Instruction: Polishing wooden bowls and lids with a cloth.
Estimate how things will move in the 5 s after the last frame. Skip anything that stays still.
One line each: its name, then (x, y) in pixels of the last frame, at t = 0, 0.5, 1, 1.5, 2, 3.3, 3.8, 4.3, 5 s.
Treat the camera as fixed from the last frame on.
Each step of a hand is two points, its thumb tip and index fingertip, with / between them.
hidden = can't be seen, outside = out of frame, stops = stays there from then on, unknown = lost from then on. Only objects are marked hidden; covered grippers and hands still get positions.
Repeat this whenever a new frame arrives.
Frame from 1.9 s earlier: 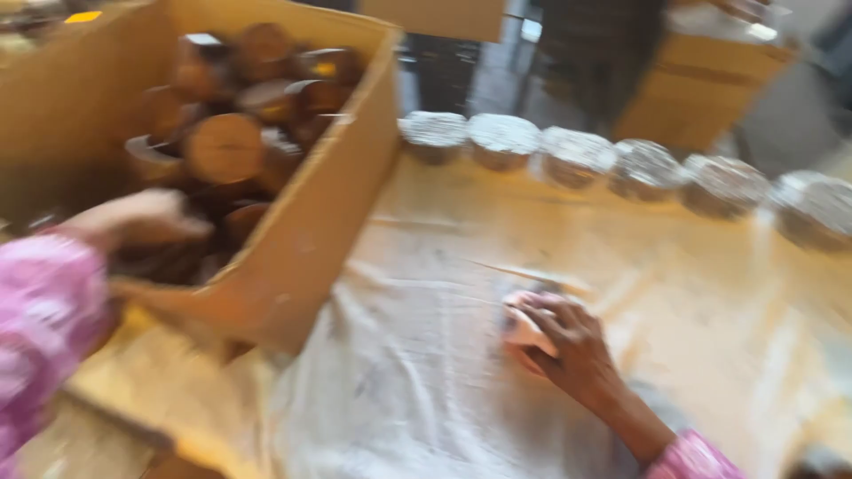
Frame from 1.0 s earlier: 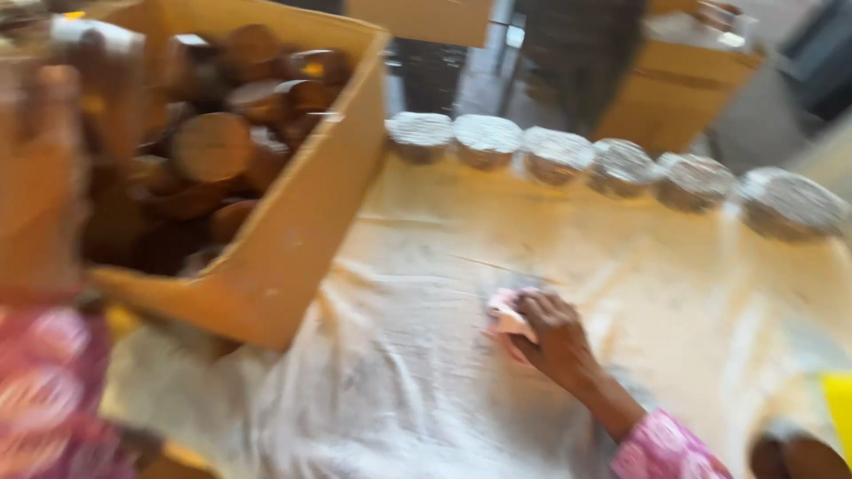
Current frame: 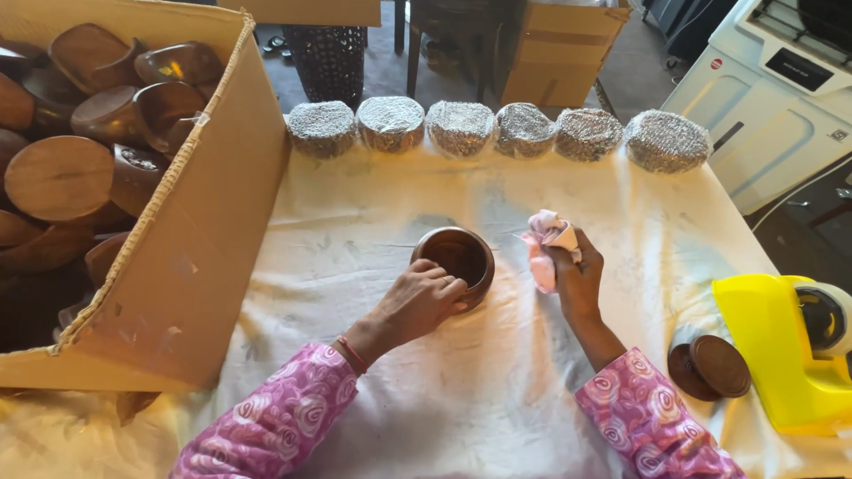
round dark wooden bowl: (453, 265) (453, 260) (484, 235) (478, 241) (470, 224) (500, 278) (541, 313) (479, 241) (483, 261)
pink polishing cloth: (549, 246) (536, 251) (488, 263) (493, 201) (474, 254) (499, 231) (519, 263) (493, 224) (459, 212)
left hand: (466, 304)/(456, 293) (487, 289)/(476, 281) (479, 268)/(486, 245) (489, 267)/(479, 255) (479, 258)/(475, 248) (507, 324)/(504, 301) (508, 339)/(532, 329) (505, 299)/(492, 264) (491, 305)/(470, 290)
right hand: (554, 246)/(551, 234) (539, 253)/(536, 235) (503, 283)/(506, 245) (492, 194)/(489, 178) (488, 264)/(487, 222) (493, 224)/(492, 216) (510, 283)/(496, 266) (482, 228)/(498, 195) (446, 205)/(458, 196)

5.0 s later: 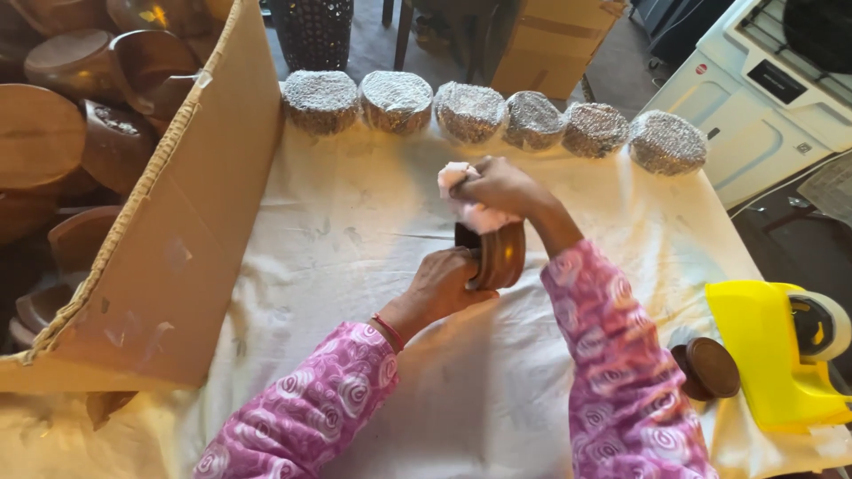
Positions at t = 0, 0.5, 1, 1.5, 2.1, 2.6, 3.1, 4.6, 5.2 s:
round dark wooden bowl: (491, 249) (481, 211) (503, 250) (499, 273) (488, 249) (501, 256) (489, 230) (487, 265) (495, 234)
pink polishing cloth: (470, 196) (473, 241) (492, 205) (506, 254) (486, 236) (487, 200) (492, 242) (516, 246) (549, 240)
left hand: (497, 294)/(475, 277) (485, 275)/(472, 263) (501, 294)/(487, 280) (516, 319)/(512, 252) (505, 294)/(506, 263) (505, 303)/(506, 260) (493, 296)/(496, 272) (464, 234)/(475, 204) (480, 248)/(443, 210)
right hand: (458, 187)/(469, 180) (472, 267)/(477, 219) (493, 196)/(496, 171) (497, 262)/(498, 236) (487, 240)/(489, 192) (474, 212)/(474, 209) (493, 266)/(499, 213) (505, 254)/(516, 219) (534, 245)/(534, 239)

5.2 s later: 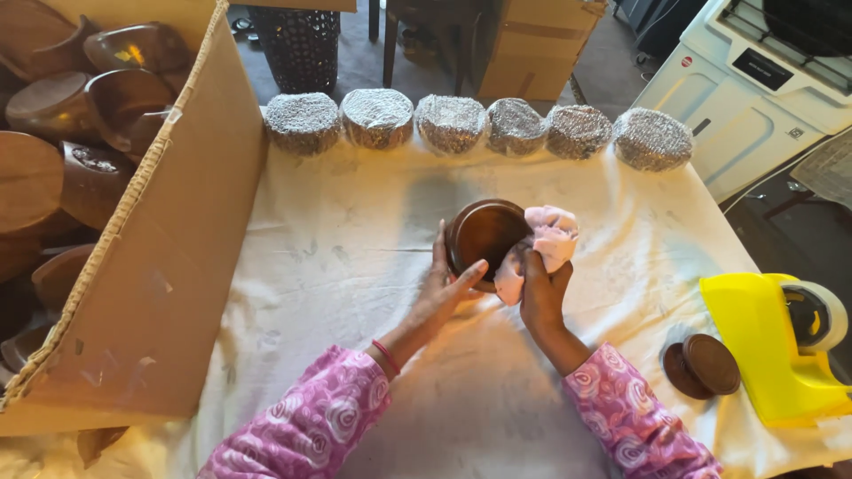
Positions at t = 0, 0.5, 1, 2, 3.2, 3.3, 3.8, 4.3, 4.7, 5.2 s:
round dark wooden bowl: (487, 242) (486, 285) (475, 247) (476, 250) (481, 250) (480, 245) (481, 249) (482, 243) stops
pink polishing cloth: (541, 246) (522, 255) (529, 245) (493, 261) (483, 283) (485, 278) (477, 289) (478, 282) (474, 286) (475, 279)
left hand: (472, 257)/(435, 221) (457, 280)/(465, 219) (446, 242)/(450, 213) (481, 256)/(456, 214) (482, 261)/(460, 207) (481, 258)/(456, 205) (476, 251)/(471, 213) (486, 271)/(462, 209) (477, 264)/(455, 207) (467, 252)/(454, 212)
right hand: (526, 252)/(526, 245) (520, 263)/(519, 251) (509, 247)/(506, 237) (489, 269)/(494, 237) (462, 295)/(471, 261) (464, 296)/(476, 269) (477, 286)/(471, 275) (482, 283)/(472, 274) (485, 275)/(477, 267) (465, 285)/(473, 252)

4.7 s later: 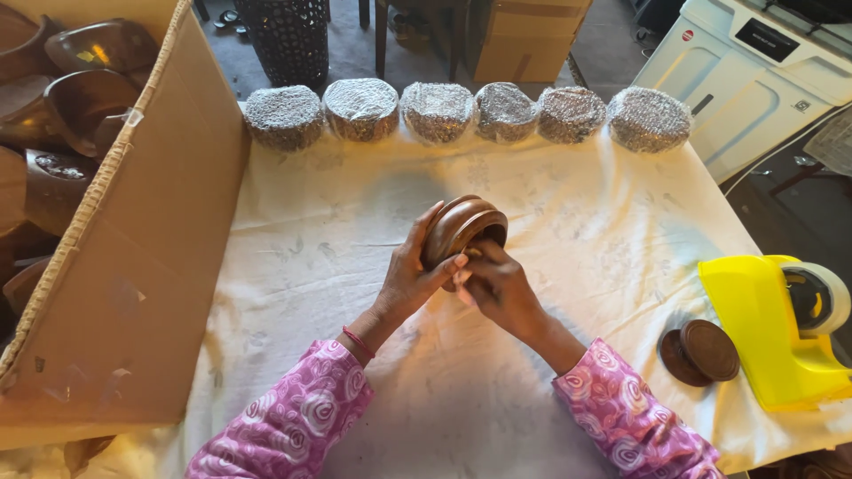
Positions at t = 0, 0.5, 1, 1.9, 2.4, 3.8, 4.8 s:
pink polishing cloth: (463, 282) (463, 276) (466, 270) (472, 271) (466, 278) (474, 262) (468, 287)
left hand: (465, 260)/(440, 202) (454, 248)/(440, 208) (447, 241)/(445, 205) (473, 265)/(452, 205) (463, 255)/(437, 202) stops
right hand: (474, 270)/(466, 263) (452, 283)/(460, 248) (476, 271)/(468, 260) (472, 274)/(474, 248) (454, 285)/(463, 266) (470, 274)/(475, 243) (453, 287)/(462, 262)

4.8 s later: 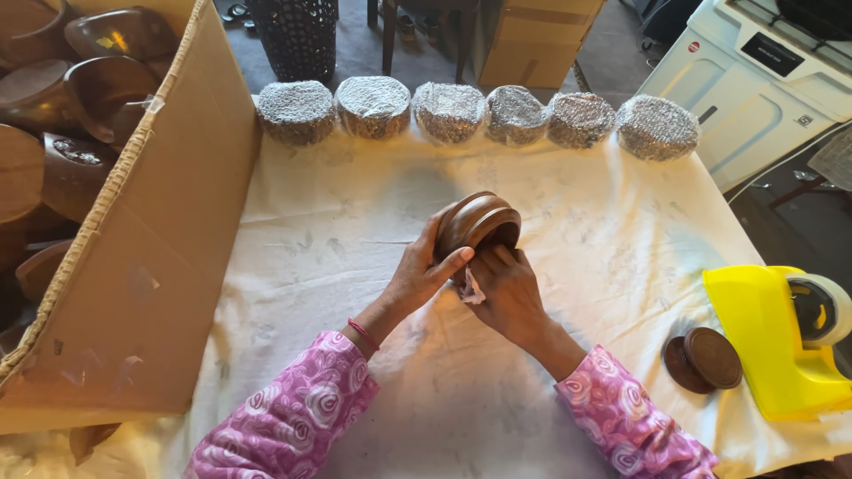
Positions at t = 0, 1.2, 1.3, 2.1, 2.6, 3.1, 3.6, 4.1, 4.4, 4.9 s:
round dark wooden bowl: (478, 236) (477, 236) (476, 236) (476, 230) (469, 226) (461, 233) (471, 229) (464, 240) stops
pink polishing cloth: (473, 286) (490, 273) (480, 277) (480, 265) (543, 236) (464, 214) (511, 220) (493, 238) (501, 224) (491, 228)
left hand: (470, 251)/(455, 211) (473, 260)/(468, 217) (470, 254)/(465, 215) (477, 268)/(457, 197) (463, 249)/(439, 195) (464, 259)/(447, 204) (469, 267)/(454, 209) (473, 272)/(453, 211) (469, 265)/(455, 215) (472, 260)/(457, 211)
right hand: (458, 285)/(468, 261) (463, 280)/(478, 265) (466, 287)/(472, 268) (483, 269)/(482, 230) (518, 249)/(515, 234) (474, 230)/(463, 205) (493, 221)/(508, 211) (479, 239)/(500, 216) (477, 239)/(491, 219) (472, 238)/(491, 217)

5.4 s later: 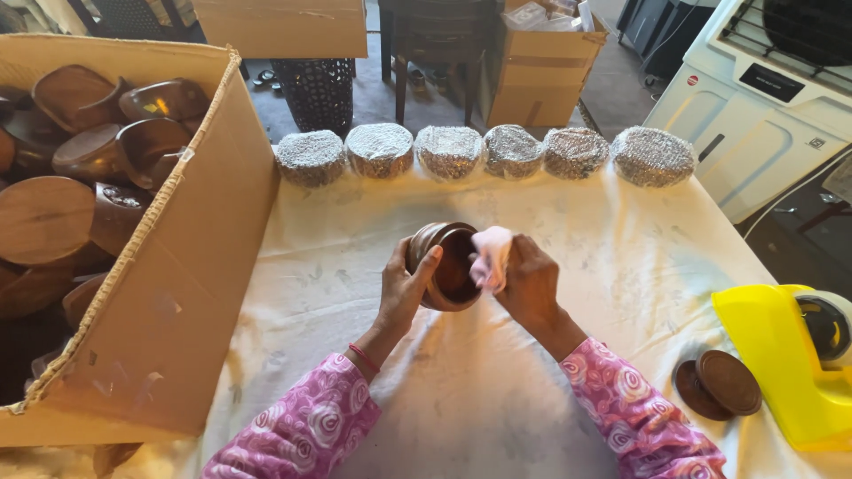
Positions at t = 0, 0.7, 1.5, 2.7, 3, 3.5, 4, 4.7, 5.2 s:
round dark wooden bowl: (446, 266) (464, 264) (461, 273) (456, 269) (454, 268) (456, 267) (459, 259) (456, 264) (459, 269)
pink polishing cloth: (490, 258) (468, 316) (465, 243) (493, 287) (468, 268) (534, 307) (474, 288) (473, 278) (467, 243)
left hand: (440, 252)/(432, 235) (464, 266)/(444, 242) (465, 277)/(449, 247) (462, 271)/(441, 245) (457, 265)/(436, 246) (460, 266)/(437, 250) (462, 269)/(435, 253) (459, 265)/(435, 251) (466, 275)/(442, 246)
right hand: (475, 263)/(484, 248) (473, 312)/(466, 295) (473, 265)/(465, 231) (474, 265)/(493, 260) (468, 278)/(483, 251) (474, 299)/(465, 277) (470, 293)/(461, 275) (493, 288)/(485, 279) (474, 278)/(469, 219)

